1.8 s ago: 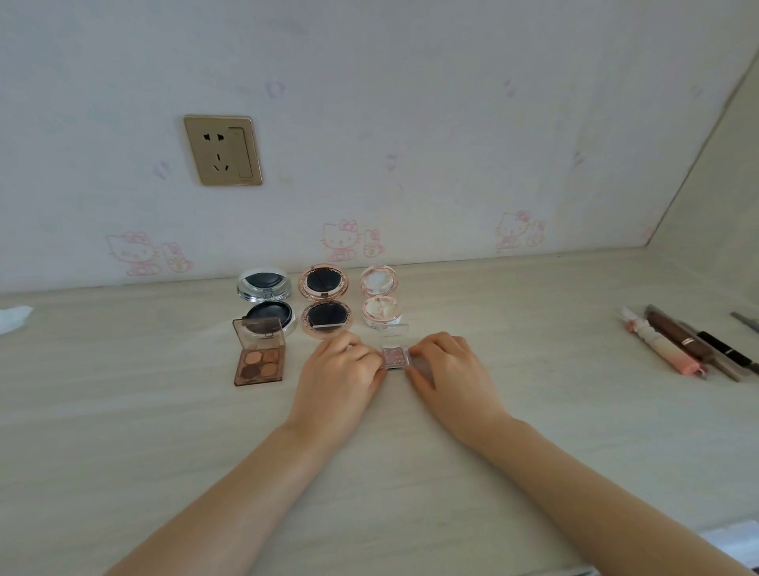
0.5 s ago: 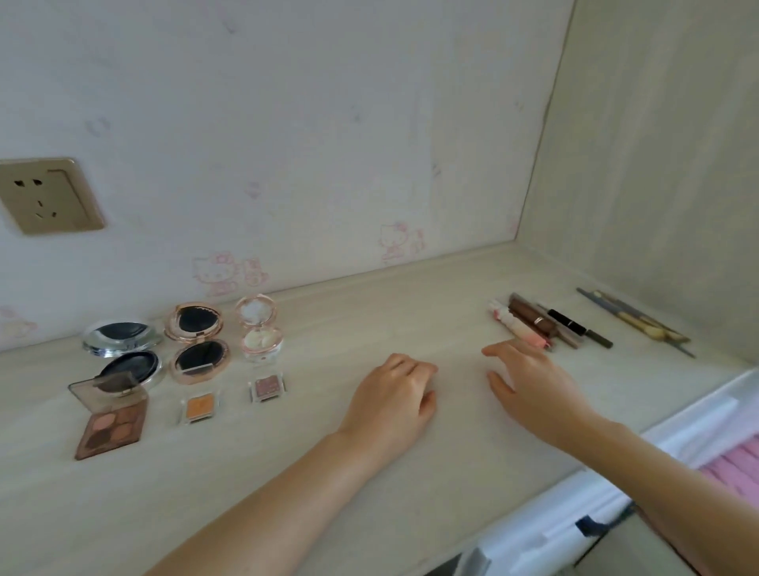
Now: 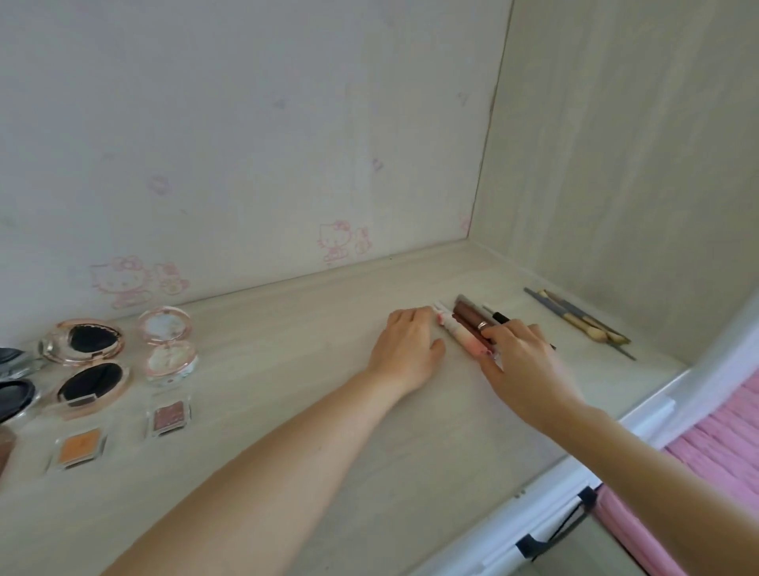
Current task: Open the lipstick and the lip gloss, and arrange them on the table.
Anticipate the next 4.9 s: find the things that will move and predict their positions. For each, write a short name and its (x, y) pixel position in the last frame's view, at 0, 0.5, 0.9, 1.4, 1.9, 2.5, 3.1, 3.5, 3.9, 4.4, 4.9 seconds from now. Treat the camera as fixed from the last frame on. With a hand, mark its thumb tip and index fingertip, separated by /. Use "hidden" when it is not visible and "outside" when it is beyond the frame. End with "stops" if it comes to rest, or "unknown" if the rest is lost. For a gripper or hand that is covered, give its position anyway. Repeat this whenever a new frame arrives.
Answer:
brown and rose-gold lipstick: (482, 328) (482, 328) (487, 329) (488, 327) (488, 297) (365, 329) (75, 485) outside outside outside hidden
brown lipstick cap: (467, 312) (467, 312) (469, 314) (472, 315) (465, 271) (365, 279) (166, 446) (88, 525) (41, 547) (54, 544) (53, 551)
left hand: (435, 336)/(428, 309) (443, 318)/(431, 301) (454, 309)/(445, 295) (462, 307)/(458, 309) (466, 272)/(459, 259) (374, 299)/(374, 296) (157, 469)/(157, 429) (63, 565)/(44, 532) (8, 572)/outside outside/(17, 557) outside
right hand: (484, 348)/(483, 331) (478, 356)/(471, 338) (481, 331)/(489, 332) (494, 335)/(496, 327) (488, 299)/(496, 289) (393, 334)/(394, 327) (182, 435)/(172, 445) (107, 520)/(95, 513) (46, 527)/(45, 552) (41, 566)/(32, 539) (21, 575)/(25, 547)

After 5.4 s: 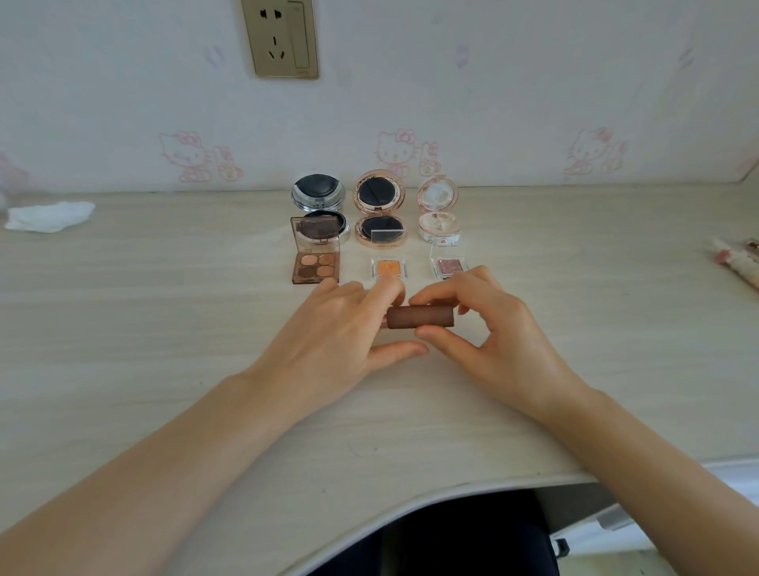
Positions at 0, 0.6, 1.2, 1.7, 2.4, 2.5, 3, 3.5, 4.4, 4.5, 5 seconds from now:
brown and rose-gold lipstick: hidden (384, 293) (401, 309) (473, 217) (497, 196) (492, 198) (490, 205) stops
brown lipstick cap: (420, 316) (468, 276) (456, 289) (524, 227) (521, 200) (515, 208) (509, 213) stops
left hand: (430, 341)/(394, 307) (396, 305)/(382, 300) (407, 317)/(405, 307) (481, 223)/(475, 216) (498, 204)/(489, 194) (496, 207)/(486, 197) (493, 213)/(485, 204) (488, 214)/(485, 204) (527, 166)/(522, 159) (559, 178)/(557, 168) (751, 262)/(749, 253)
right hand: (417, 325)/(412, 304) (471, 273)/(457, 270) (449, 292)/(456, 238) (508, 238)/(523, 213) (518, 205)/(518, 192) (513, 215)/(511, 202) (504, 225)/(506, 209) (497, 225)/(495, 208) (614, 226)/(607, 210) (657, 234)/(645, 218) outside

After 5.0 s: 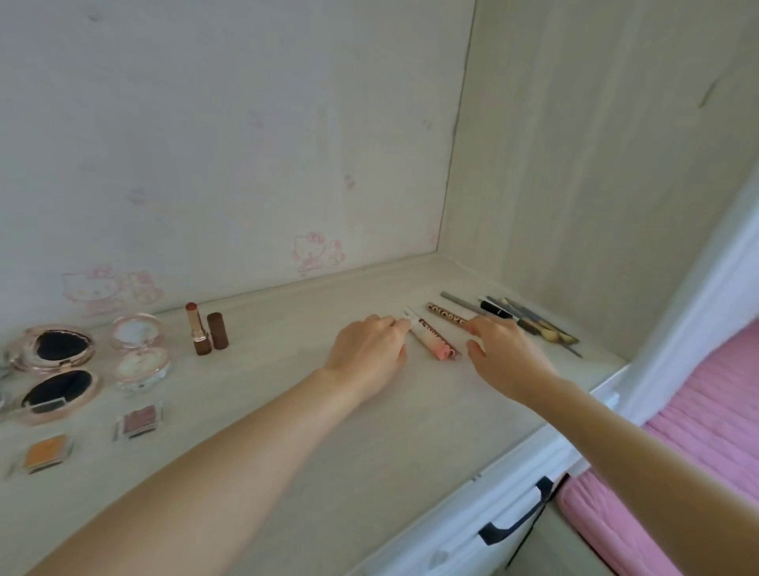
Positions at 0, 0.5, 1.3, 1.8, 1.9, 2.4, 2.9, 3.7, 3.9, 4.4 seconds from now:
slim black lipstick: (504, 315) (504, 313) (508, 302) (451, 290) (425, 293) (261, 374) (75, 474) outside outside outside
black lipstick cap: (489, 306) (490, 307) (489, 301) (429, 285) (402, 287) (248, 353) (92, 426) (62, 518) (66, 518) (49, 528)
left hand: (402, 337)/(405, 327) (473, 301)/(475, 299) (482, 298)/(481, 293) (425, 287)/(422, 276) (400, 289)/(394, 275) (242, 371)/(243, 355) (71, 442)/(89, 423) (22, 552)/(1, 538) (19, 552)/(37, 527) (12, 562)/outside
right hand: (471, 336)/(466, 323) (512, 309)/(511, 303) (513, 302)/(509, 299) (453, 293)/(448, 284) (427, 295)/(421, 286) (263, 378)/(264, 370) (99, 462)/(93, 453) (47, 533)/(38, 510) (50, 532)/(34, 515) (38, 542)/(19, 522)

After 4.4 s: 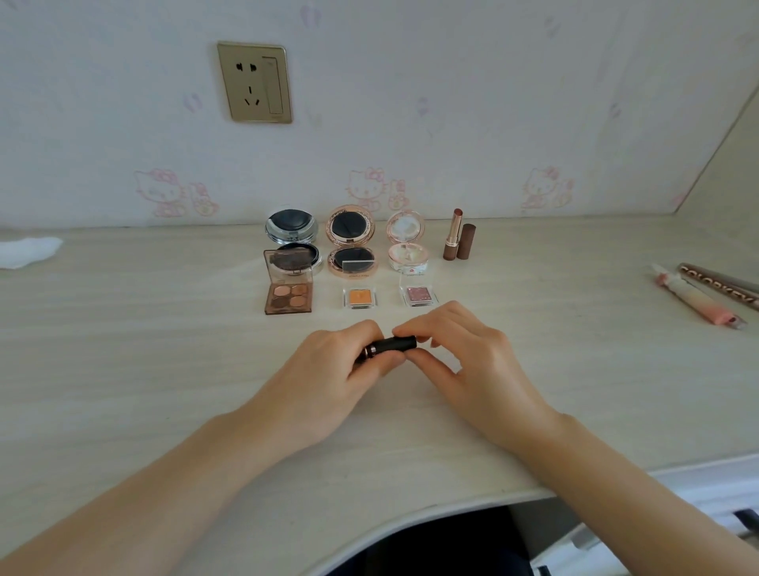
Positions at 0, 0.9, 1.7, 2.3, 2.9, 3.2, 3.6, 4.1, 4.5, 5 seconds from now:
slim black lipstick: (363, 354) (363, 326) (481, 263) (469, 280) hidden hidden hidden (462, 250) stops
black lipstick cap: (396, 344) (426, 329) (511, 269) (490, 283) (476, 261) (471, 257) stops
left hand: (404, 351)/(378, 365) (370, 313)/(378, 317) (484, 262)/(493, 252) (468, 287)/(475, 269) (452, 252)/(458, 249) (450, 250)/(459, 248) (450, 249)/(454, 245) (448, 254)/(448, 247) (443, 286)/(460, 248) (452, 296)/(480, 272)
right hand: (407, 347)/(397, 329) (424, 344)/(422, 326) (505, 271)/(505, 267) (487, 290)/(486, 278) (478, 266)/(479, 265) (469, 261)/(471, 260) (470, 258)/(471, 260) (468, 260)/(471, 257) (482, 261)/(487, 254) (544, 274)/(540, 273)

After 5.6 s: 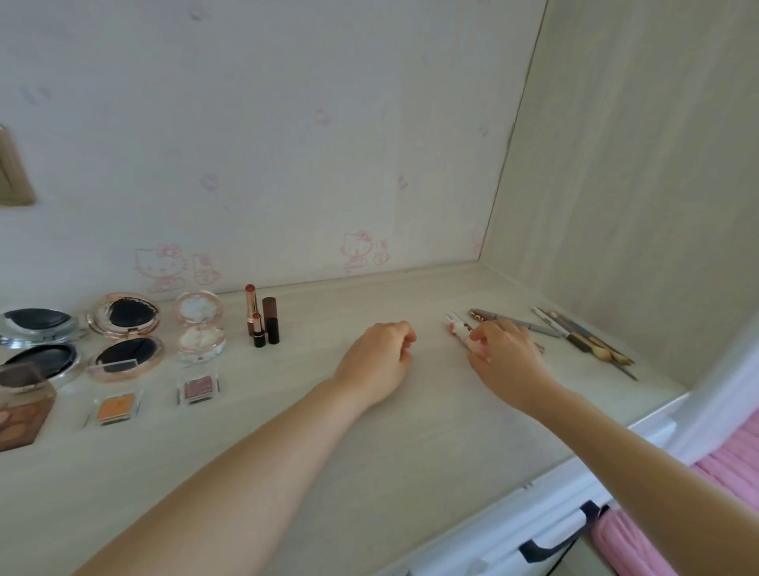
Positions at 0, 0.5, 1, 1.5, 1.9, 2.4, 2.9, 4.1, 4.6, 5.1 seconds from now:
peach-pink lip gloss tube: (476, 347) (482, 350) (456, 333) (373, 343) (241, 386) (47, 472) (14, 477) (54, 466) (61, 471) (43, 459)
white bunny lip gloss cap: (459, 329) (460, 329) (430, 311) (354, 296) (268, 310) (178, 426) (135, 408) (141, 379) (138, 382) (147, 376)
left hand: (397, 347)/(414, 335) (445, 329)/(445, 320) (430, 304)/(411, 284) (360, 315)/(358, 303) (257, 360)/(256, 339) (121, 467)/(117, 427) (51, 459)/(75, 439) (84, 471)/(93, 456) (85, 471)/(97, 454) (65, 460)/(87, 441)
right hand: (473, 351)/(472, 334) (482, 344)/(484, 341) (453, 344)/(456, 332) (367, 357)/(389, 342) (265, 385)/(266, 383) (135, 440)/(138, 418) (100, 445)/(128, 368) (81, 433)/(101, 409) (74, 437)/(118, 384) (93, 426)/(100, 397)

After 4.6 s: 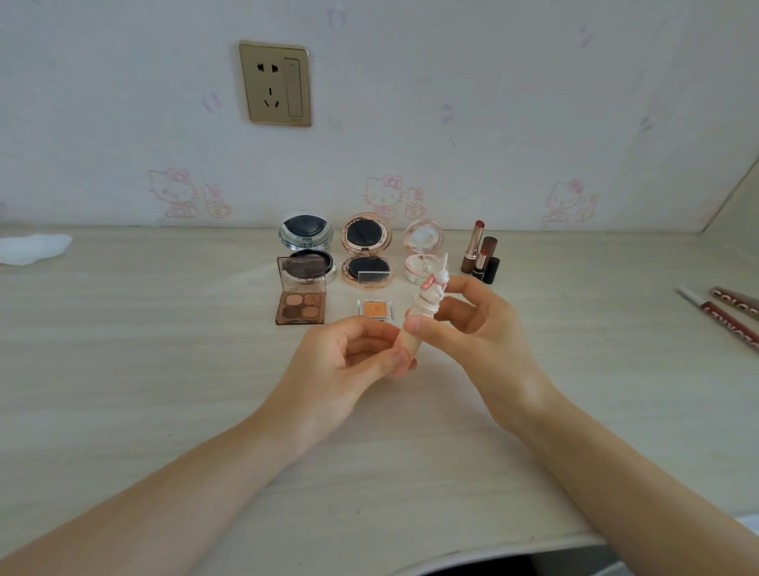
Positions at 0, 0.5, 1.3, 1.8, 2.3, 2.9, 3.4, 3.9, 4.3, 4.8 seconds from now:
peach-pink lip gloss tube: (407, 346) (403, 332) (403, 331) (404, 333) (402, 331) (405, 334) (394, 340) (403, 342) (396, 326) (402, 325)
white bunny lip gloss cap: (432, 289) (447, 284) (447, 289) (450, 289) (448, 288) (452, 289) (440, 292) (456, 306) (446, 289) (463, 288)
left hand: (407, 352)/(406, 342) (405, 338)/(406, 328) (402, 338)/(403, 325) (404, 338)/(403, 325) (399, 338)/(402, 324) (399, 342)/(404, 329) (408, 357)/(402, 330) (404, 342)/(413, 341) (391, 330)/(400, 319) (397, 333)/(397, 322)
right hand: (407, 321)/(420, 286) (419, 316)/(418, 293) (423, 317)/(424, 276) (421, 317)/(420, 291) (429, 312)/(427, 289) (428, 310)/(427, 286) (418, 317)/(413, 284) (423, 321)/(428, 266) (429, 312)/(427, 274) (442, 300)/(439, 273)

